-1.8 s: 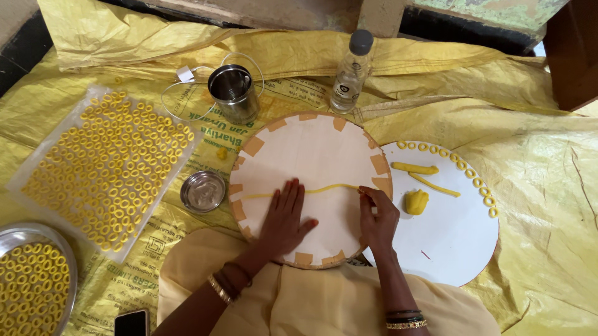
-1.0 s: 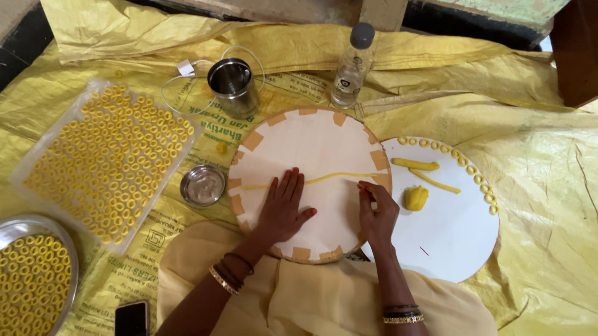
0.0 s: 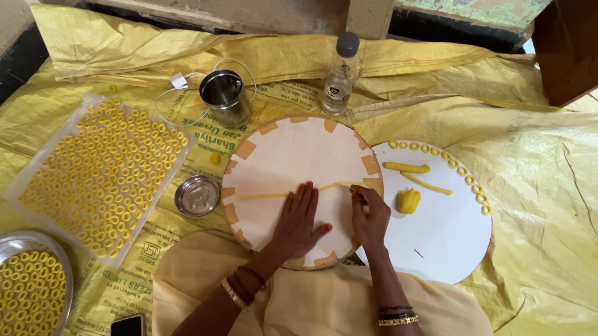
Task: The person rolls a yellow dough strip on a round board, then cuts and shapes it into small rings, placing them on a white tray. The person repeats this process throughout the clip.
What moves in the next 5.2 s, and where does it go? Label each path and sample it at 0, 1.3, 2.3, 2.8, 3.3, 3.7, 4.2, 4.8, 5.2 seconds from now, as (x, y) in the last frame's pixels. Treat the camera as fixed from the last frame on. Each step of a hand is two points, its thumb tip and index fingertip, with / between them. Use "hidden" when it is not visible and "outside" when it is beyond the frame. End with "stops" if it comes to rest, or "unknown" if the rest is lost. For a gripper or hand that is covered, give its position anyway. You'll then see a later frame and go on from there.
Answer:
thin yellow dough strip: (299, 192) (302, 187) (307, 189) (300, 173) (310, 192) (305, 171) (308, 191) (309, 188) (308, 180)
left hand: (330, 225)/(313, 188) (341, 206)/(324, 172) (354, 206)/(339, 172) (349, 172)/(333, 142) (368, 211)/(360, 176) (368, 169)/(352, 138) (379, 212)/(370, 178) (378, 214)/(372, 177) (383, 194)/(372, 158)
right hand: (355, 194)/(354, 187) (361, 192)/(360, 184) (368, 190)/(368, 181) (374, 188)/(373, 180) (385, 187)/(385, 180) (389, 186)/(389, 177) stops

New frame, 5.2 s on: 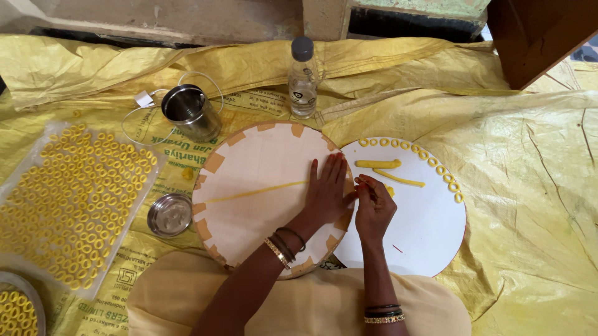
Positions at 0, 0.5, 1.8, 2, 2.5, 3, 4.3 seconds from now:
thin yellow dough strip: (280, 187) (280, 188) (283, 180) (288, 180) (296, 187) (299, 184) (316, 187)
left hand: (357, 194)/(342, 159) (355, 187)/(341, 155) (213, 198)/(214, 197) (228, 198)/(229, 197) (275, 209)/(274, 201) (285, 213)/(290, 211) (291, 209)/(294, 202)
right hand: (363, 185)/(362, 177) (364, 185)/(363, 177) (338, 190)/(335, 181) (323, 192)/(321, 183) (286, 215)/(283, 204) (295, 212)/(290, 204) (298, 211)/(294, 219)

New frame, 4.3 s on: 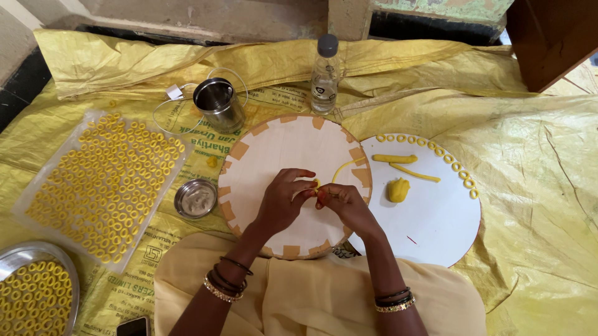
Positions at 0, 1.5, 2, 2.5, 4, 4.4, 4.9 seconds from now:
yellow dough ring: hidden (306, 174) (308, 168) (305, 169) hidden (267, 152) (267, 152)
left hand: (312, 192)/(315, 186) (308, 186)/(311, 171) (307, 191)/(308, 173) (297, 171)/(306, 169) (280, 162)/(278, 155) (314, 197)/(321, 186) (308, 184)/(306, 182)
right hand: (319, 196)/(315, 203) (327, 186)/(321, 187) (326, 186)/(321, 189) (315, 194)/(314, 189) (324, 189)/(316, 181) (322, 197)/(324, 169) (317, 195)/(318, 186)

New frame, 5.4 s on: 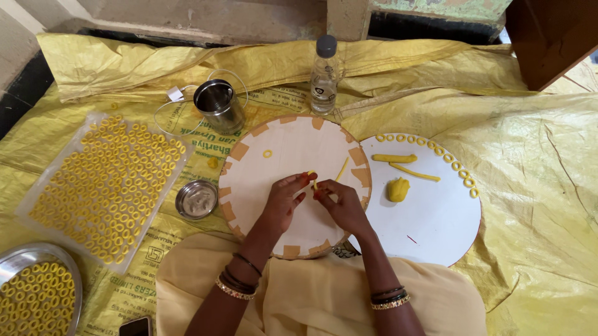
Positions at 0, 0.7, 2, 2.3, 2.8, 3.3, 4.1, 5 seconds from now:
thin yellow dough strip: (338, 175) (334, 181) (331, 203) (331, 204) (332, 203) (333, 205) (333, 203) (320, 192)
yellow dough ring: hidden hidden (311, 172) (310, 173) (311, 174) (282, 181) (255, 161) (254, 160)
left hand: (303, 177)/(310, 176) (313, 191)/(317, 180) (305, 178)/(312, 171) (310, 187)/(314, 171) (303, 174)/(312, 170) (284, 184)/(285, 182) (259, 165)/(258, 158) (311, 189)/(309, 187)
right hand: (318, 194)/(316, 189) (318, 198)/(315, 197) (326, 185)/(323, 188) (326, 186)/(323, 188) (327, 185)/(324, 188) (328, 187)/(324, 188) (328, 189)/(324, 187) (319, 200)/(318, 189)

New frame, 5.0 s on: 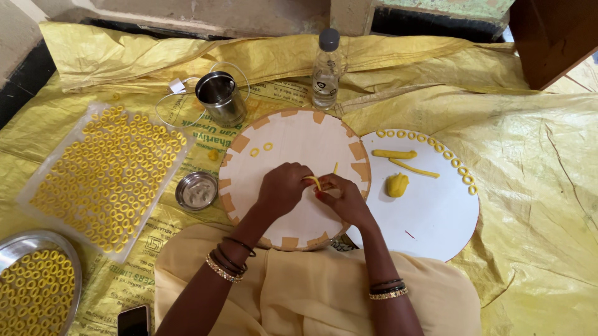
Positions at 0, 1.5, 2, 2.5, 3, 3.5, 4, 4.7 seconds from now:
thin yellow dough strip: (320, 185) (320, 186) (332, 197) (332, 200) (332, 200) (333, 201) (331, 197) (328, 183)
yellow dough ring: hidden hidden (311, 173) (308, 167) (279, 181) (243, 161) stops
left hand: (310, 182)/(308, 180) (314, 191)/(317, 186) (311, 177)/(311, 173) (299, 172)/(308, 168) (285, 186)/(278, 182) (245, 168)/(241, 166) (276, 170)/(274, 160) (319, 177)/(318, 175)
right hand: (318, 193)/(317, 182) (320, 197)/(317, 201) (330, 185)/(325, 186) (328, 185)/(324, 186) (329, 184)/(325, 187) (329, 185)/(325, 187) (329, 186)/(322, 179) (325, 192)/(323, 185)

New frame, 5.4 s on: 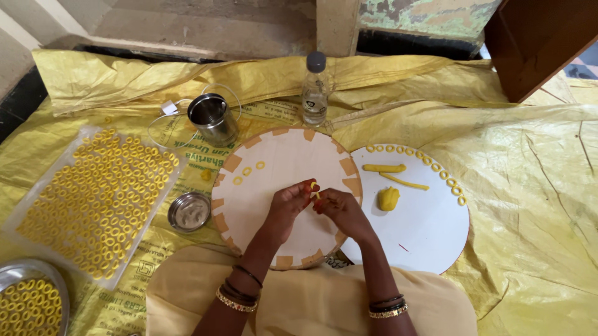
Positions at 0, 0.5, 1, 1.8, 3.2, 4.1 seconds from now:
thin yellow dough strip: (317, 195) (321, 196) (320, 195) (324, 194) (323, 201) (328, 202)
yellow dough ring: hidden hidden hidden (306, 179) (265, 153) (267, 152)
left hand: (309, 191)/(315, 184) (314, 199)/(319, 192) (312, 198)/(311, 195) (304, 196)/(308, 178) (266, 157)/(263, 156) (324, 203)/(329, 192)
right hand: (319, 205)/(314, 202) (319, 207)/(316, 208) (325, 201)/(320, 205) (326, 198)/(321, 199) (327, 204)/(323, 205) (332, 203)/(331, 185)

